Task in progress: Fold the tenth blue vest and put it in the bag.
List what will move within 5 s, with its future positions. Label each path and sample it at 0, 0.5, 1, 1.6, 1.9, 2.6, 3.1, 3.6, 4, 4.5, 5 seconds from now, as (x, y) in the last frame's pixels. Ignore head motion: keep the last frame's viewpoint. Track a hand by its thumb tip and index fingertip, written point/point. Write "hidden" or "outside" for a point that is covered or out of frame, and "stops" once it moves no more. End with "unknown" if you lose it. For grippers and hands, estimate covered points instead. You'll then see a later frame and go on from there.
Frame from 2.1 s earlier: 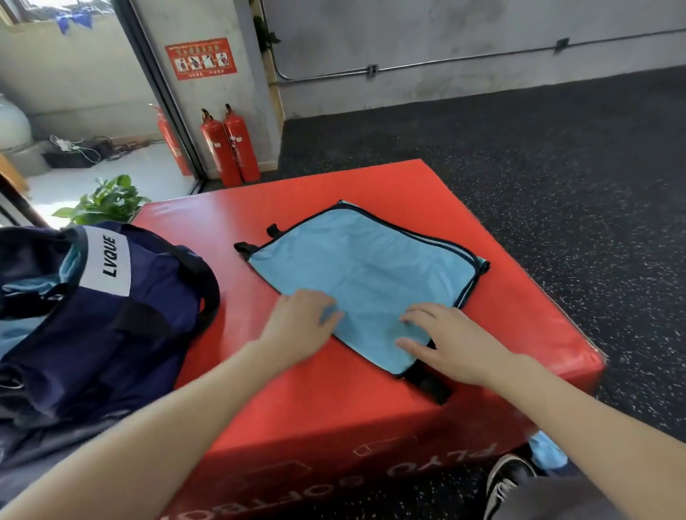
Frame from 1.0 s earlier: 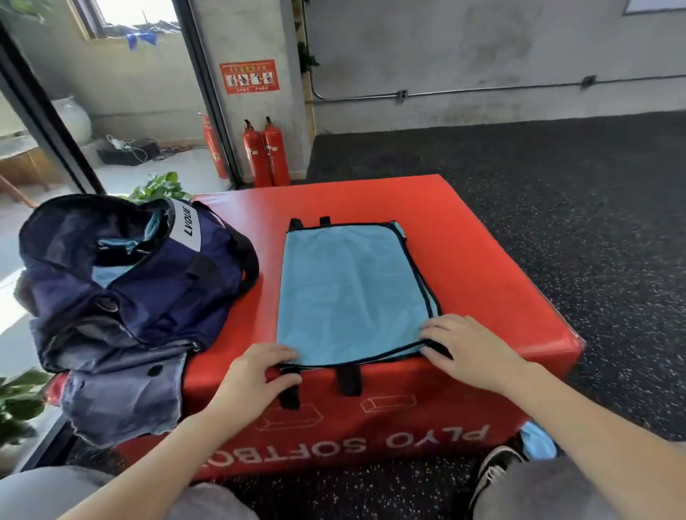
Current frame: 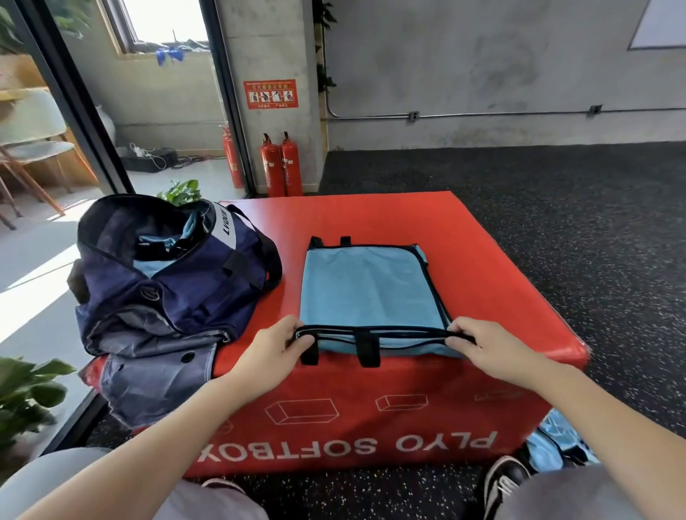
light blue vest with black trim: (372, 298) (381, 320) (369, 302) (359, 311) (358, 309) (370, 312) (370, 311) (368, 310) (380, 304) (376, 282) (373, 285)
left hand: (310, 335)/(304, 341) (310, 291)/(303, 296) (304, 260)/(300, 268) (316, 266)/(305, 261) (326, 261)/(316, 249) (324, 275)/(323, 276) (314, 268)/(313, 269) (365, 266)/(348, 269) (404, 273)/(395, 260) (371, 318)/(369, 317) (375, 333)/(362, 324)
right hand: (446, 341)/(449, 346) (432, 289)/(431, 294) (408, 254)/(408, 257) (342, 276)/(352, 269) (337, 275)/(345, 246) (385, 269)/(384, 270) (403, 266)/(400, 269) (415, 288)/(423, 290) (419, 314)/(435, 313) (416, 325)/(414, 320) (415, 330)/(414, 332)

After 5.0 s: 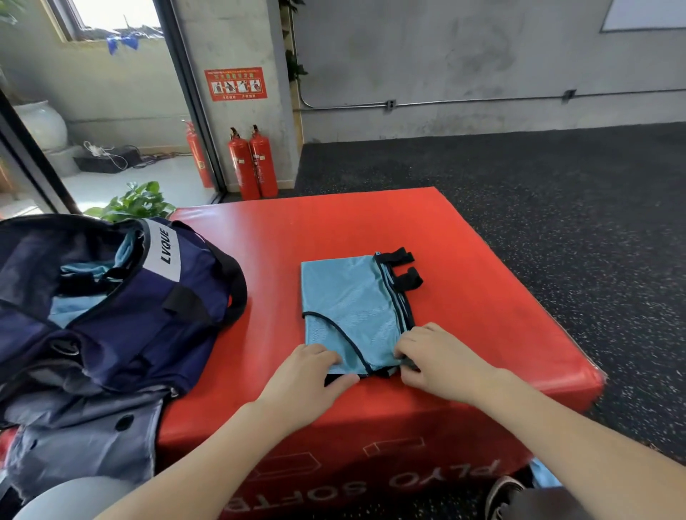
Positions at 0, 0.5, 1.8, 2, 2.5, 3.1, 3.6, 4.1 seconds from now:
light blue vest with black trim: (354, 313) (358, 308) (357, 315) (349, 316) (362, 308) (364, 303) (362, 299) (367, 326)
left hand: (358, 375)/(343, 361) (335, 343)/(332, 351) (316, 317)/(327, 307) (323, 311)/(332, 310) (349, 343)/(349, 335) (351, 355)/(343, 345) (346, 323)/(341, 325) (339, 311)/(337, 317)
right hand: (406, 368)/(405, 368) (408, 337)/(417, 335) (370, 276)/(373, 277) (365, 335)/(384, 347) (390, 320)/(389, 315) (372, 352)/(374, 354) (391, 341)/(394, 329) (391, 307)/(403, 305)

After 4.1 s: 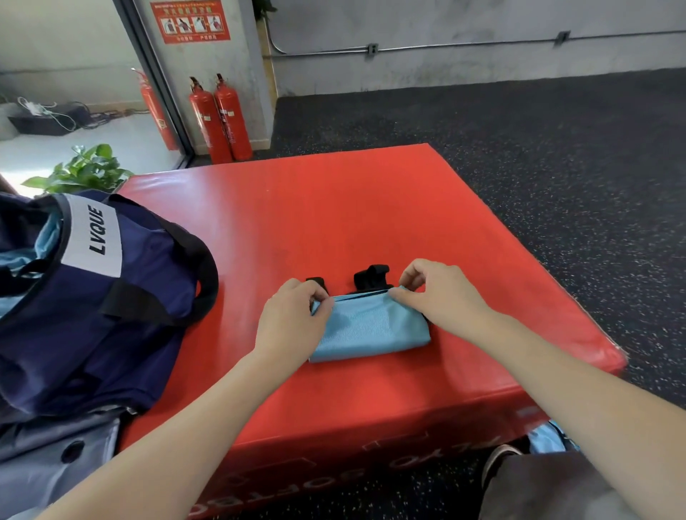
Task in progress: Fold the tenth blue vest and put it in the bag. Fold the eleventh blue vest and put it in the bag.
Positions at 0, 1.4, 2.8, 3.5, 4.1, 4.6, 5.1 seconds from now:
light blue vest with black trim: (367, 324) (321, 328) (31, 252) outside stops
light blue vest with black trim: (547, 439) (547, 439) (547, 439) (547, 439) (547, 439) (566, 407) (555, 404)
left hand: (329, 299)/(327, 306) (300, 321)/(306, 312) outside (482, 285)/(485, 244) outside (598, 445)/(591, 429) (588, 438)/(575, 416)
right hand: (390, 291)/(403, 288) (346, 320)/(339, 307) (55, 219)/(51, 210) (547, 303)/(553, 294) outside (605, 469)/(621, 476) (582, 442)/(594, 446)

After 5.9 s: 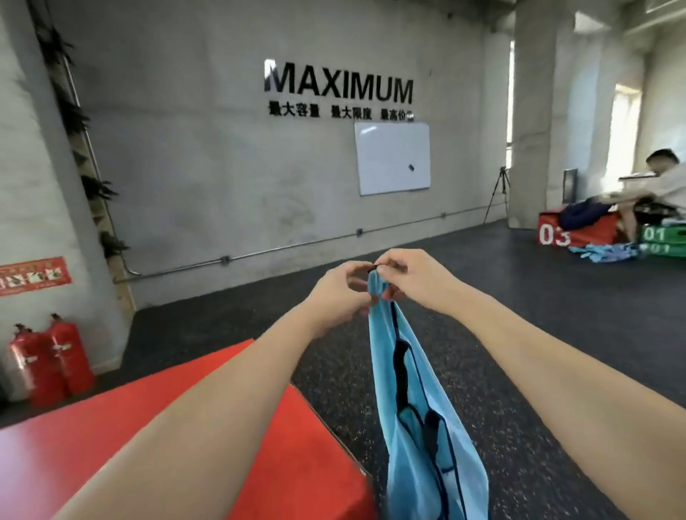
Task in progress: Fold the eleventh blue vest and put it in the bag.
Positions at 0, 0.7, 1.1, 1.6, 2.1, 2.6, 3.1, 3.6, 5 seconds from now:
light blue vest with black trim: (423, 423) (236, 273) (108, 291) (97, 453) (134, 496) (135, 491) (135, 492) (116, 496) outside
left hand: (371, 305)/(373, 273) (148, 104)/(144, 111) outside outside outside outside outside outside outside
right hand: (382, 270)/(377, 276) (219, 64)/(219, 73) (140, 73)/(141, 83) (168, 292)/(169, 297) (174, 502)/(174, 498) outside outside outside outside

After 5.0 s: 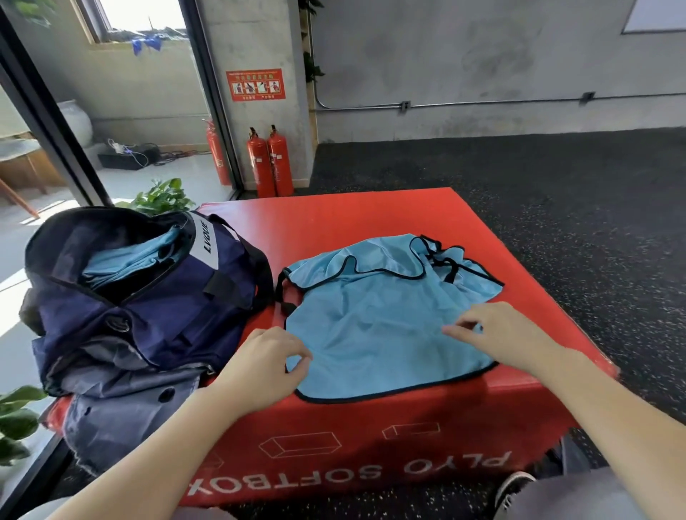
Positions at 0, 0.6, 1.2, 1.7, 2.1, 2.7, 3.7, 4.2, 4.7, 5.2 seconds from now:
light blue vest with black trim: (386, 316) (383, 322) (387, 315) (388, 320) (387, 324) (385, 317) (408, 185) (413, 86) (395, 202) (374, 224)
left hand: (307, 358)/(311, 359) (324, 287)/(329, 276) (300, 272)/(313, 261) (305, 374)/(327, 376) (320, 407)/(321, 391) (335, 401)/(321, 394) outside unknown
right hand: (444, 328)/(457, 340) (383, 273)/(386, 266) (430, 271)/(416, 264) (489, 349)/(472, 355) (470, 384)/(467, 376) (478, 366)/(480, 370) outside unknown

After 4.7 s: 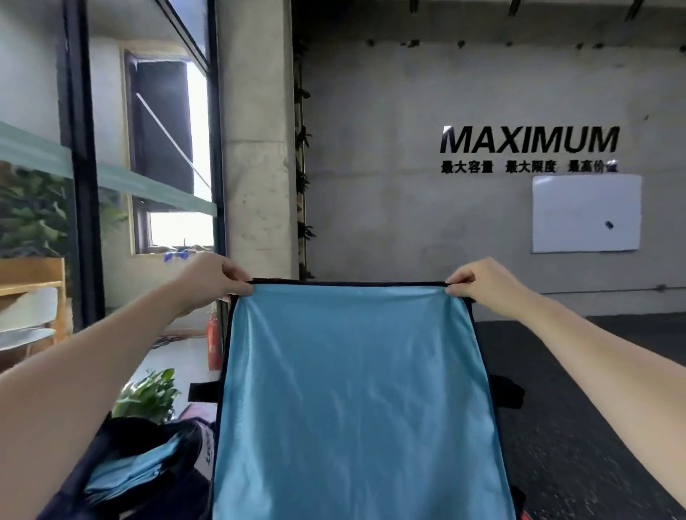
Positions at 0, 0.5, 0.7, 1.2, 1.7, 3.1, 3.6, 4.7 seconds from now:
light blue vest with black trim: (359, 423) (350, 427) (345, 383) (342, 323) outside outside outside (369, 510)
left hand: (249, 293)/(246, 290) (274, 343)/(278, 342) (292, 296)/(287, 298) (259, 306)/(267, 302) (250, 507)/(245, 519) outside (289, 496)/(279, 493) outside
right hand: (445, 292)/(444, 289) (418, 335)/(414, 336) (406, 298)/(406, 297) (415, 302)/(415, 301) (482, 505)/(477, 502) outside (423, 490)/(442, 493) outside

